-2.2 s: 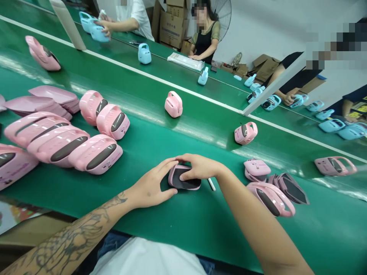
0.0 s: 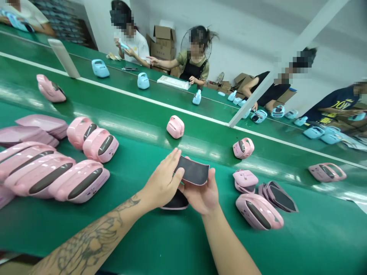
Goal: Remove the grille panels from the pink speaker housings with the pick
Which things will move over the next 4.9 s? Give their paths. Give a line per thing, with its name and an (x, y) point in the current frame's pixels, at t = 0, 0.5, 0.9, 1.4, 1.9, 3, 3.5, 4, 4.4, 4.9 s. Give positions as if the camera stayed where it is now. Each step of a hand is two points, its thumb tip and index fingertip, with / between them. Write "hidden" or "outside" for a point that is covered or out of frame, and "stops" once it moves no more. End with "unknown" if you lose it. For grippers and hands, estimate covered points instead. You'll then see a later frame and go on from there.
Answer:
pink speaker housing with handle: (175, 127) (175, 127) (181, 128) (184, 143) (182, 154) (179, 154) (178, 156) (178, 158) (178, 161) (178, 163)
pink grille panel with black lining: (192, 171) (200, 163) (209, 162) (203, 160) (194, 160) (188, 158) (186, 163) (187, 165) (185, 168) (185, 171)
left hand: (181, 167)/(181, 151) (188, 169)/(193, 157) (187, 140)/(172, 121) (183, 142)/(186, 135) (185, 158)/(180, 139) (189, 168)/(178, 136) (186, 177)/(181, 139) (188, 179)/(182, 141) (189, 174)/(182, 143) (190, 169)/(183, 146)
right hand: (212, 165)/(187, 160) (218, 158)/(196, 154) (225, 157)/(206, 151) (215, 157)/(204, 150) (196, 155)/(189, 147) (180, 179)/(198, 145) (177, 176)/(193, 153) (176, 183)/(194, 156) (178, 182)/(190, 152) (179, 184)/(190, 152)

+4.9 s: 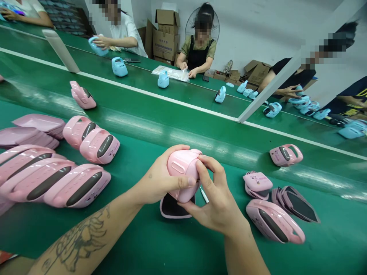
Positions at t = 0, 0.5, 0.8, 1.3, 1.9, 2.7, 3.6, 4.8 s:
pink speaker housing with handle: (183, 172) (182, 175) (181, 173) (180, 172) (181, 165) (192, 168) (196, 197) (193, 192)
pink grille panel with black lining: (191, 182) (189, 184) (188, 182) (187, 183) (183, 175) (185, 186) (191, 218) (191, 212)
left hand: (197, 182)/(189, 150) (200, 179)/(189, 151) (198, 176)/(188, 150) (200, 183)/(188, 150) (160, 175)/(171, 133) (189, 181)/(185, 143) (203, 216)/(194, 164) (159, 156)/(180, 161)
right hand: (184, 195)/(198, 162) (182, 196)/(194, 159) (181, 195)/(194, 159) (184, 192)/(193, 163) (210, 171)/(183, 158) (204, 183)/(203, 158) (213, 214)/(215, 174) (218, 194)/(205, 167)

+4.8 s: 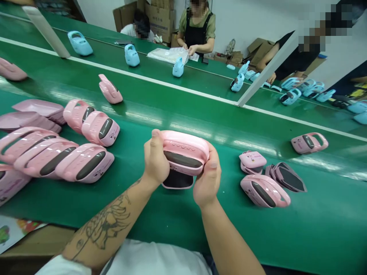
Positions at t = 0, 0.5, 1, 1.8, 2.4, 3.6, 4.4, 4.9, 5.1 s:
pink speaker housing with handle: (184, 153) (186, 146) (179, 144) (204, 128) (218, 127) (235, 128) stops
pink speaker housing with handle: (110, 90) (110, 90) (110, 90) (110, 90) (110, 90) (110, 90) (132, 94) (158, 103) (169, 107)
pink grille panel with black lining: (182, 169) (179, 159) (176, 151) (202, 131) (213, 129) (229, 132) stops
pink grille panel with black lining: (178, 180) (178, 180) (178, 180) (178, 180) (177, 177) (179, 177) (208, 127) (206, 126) (202, 129)
left hand: (153, 128)/(175, 136) (151, 134)/(180, 133) (162, 123)/(179, 131) (179, 137)/(178, 128) (164, 171)/(161, 174) (163, 173)/(161, 179) (152, 95)/(145, 90) unknown
right hand: (209, 159)/(199, 141) (228, 147)/(200, 134) (188, 156)/(196, 130) (204, 131)/(206, 124) (212, 137)/(229, 128) (196, 174)/(198, 180) (224, 124)/(204, 119) (221, 122)/(205, 120) (209, 124)/(203, 121)

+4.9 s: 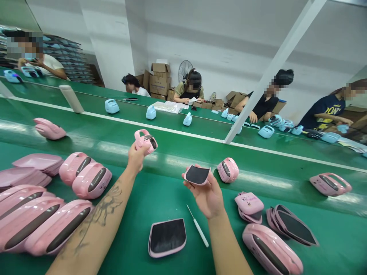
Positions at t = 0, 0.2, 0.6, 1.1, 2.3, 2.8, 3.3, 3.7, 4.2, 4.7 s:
pink speaker housing with handle: (154, 154) (163, 158) (175, 176) (182, 178) (179, 183) (168, 192) (168, 196) (170, 197) (169, 198) (166, 195)
pink grille panel with black lining: (197, 175) (194, 178) (186, 181) (194, 183) (192, 188) (175, 193) (177, 197) (179, 197) stops
right hand: (210, 171)/(196, 167) (200, 174)/(195, 168) (184, 181)/(187, 167) (195, 177)/(185, 172) (195, 181)/(181, 177) (171, 222)/(180, 176) (173, 217)/(184, 174) (174, 218)/(183, 175) (172, 219)/(183, 175) (174, 217)/(183, 179)

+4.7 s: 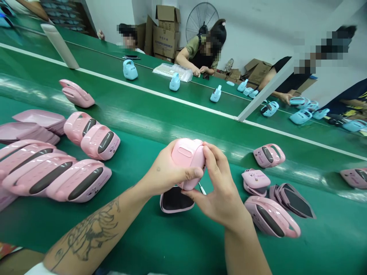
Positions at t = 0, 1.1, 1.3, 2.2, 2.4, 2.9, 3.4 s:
pink speaker housing with handle: (188, 161) (188, 165) (189, 166) (187, 160) (182, 151) (192, 150) (193, 153)
pink grille panel with black lining: (196, 168) (196, 174) (198, 173) (196, 161) (191, 157) (199, 160) (198, 164)
left hand: (207, 170)/(194, 146) (204, 172)/(193, 144) (206, 168)/(196, 150) (195, 156)/(192, 144) (187, 165)/(178, 132) (199, 176)/(183, 131) (195, 176)/(185, 133)
right hand: (186, 184)/(203, 146) (189, 186)/(204, 151) (187, 188)/(203, 149) (186, 180)/(205, 142) (208, 157)/(191, 153) (214, 155)/(197, 151) (213, 157)/(196, 151)

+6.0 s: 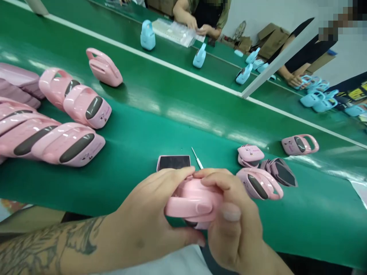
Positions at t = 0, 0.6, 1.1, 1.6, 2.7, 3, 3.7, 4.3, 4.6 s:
pink speaker housing with handle: (194, 202) (171, 207) (175, 214) (169, 220) (175, 208) (181, 197) (186, 186) (209, 114) (219, 114)
pink grille panel with black lining: (200, 223) (178, 220) hidden hidden (184, 224) (188, 211) (178, 206) (199, 118) (213, 117)
left hand: (202, 244)/(199, 169) (172, 224)/(169, 188) (178, 234)/(177, 199) (178, 238)/(177, 200) (184, 225)/(178, 195) (174, 228)/(173, 177) (172, 208)/(171, 157) (168, 116)/(166, 106) (167, 142)/(160, 143)
right hand: (220, 201)/(197, 178) (176, 225)/(185, 186) (178, 235)/(174, 196) (177, 235)/(168, 200) (177, 224)/(179, 192) (207, 199)/(197, 175) (181, 207)/(200, 164) (204, 116)/(215, 115) (219, 111)/(224, 113)

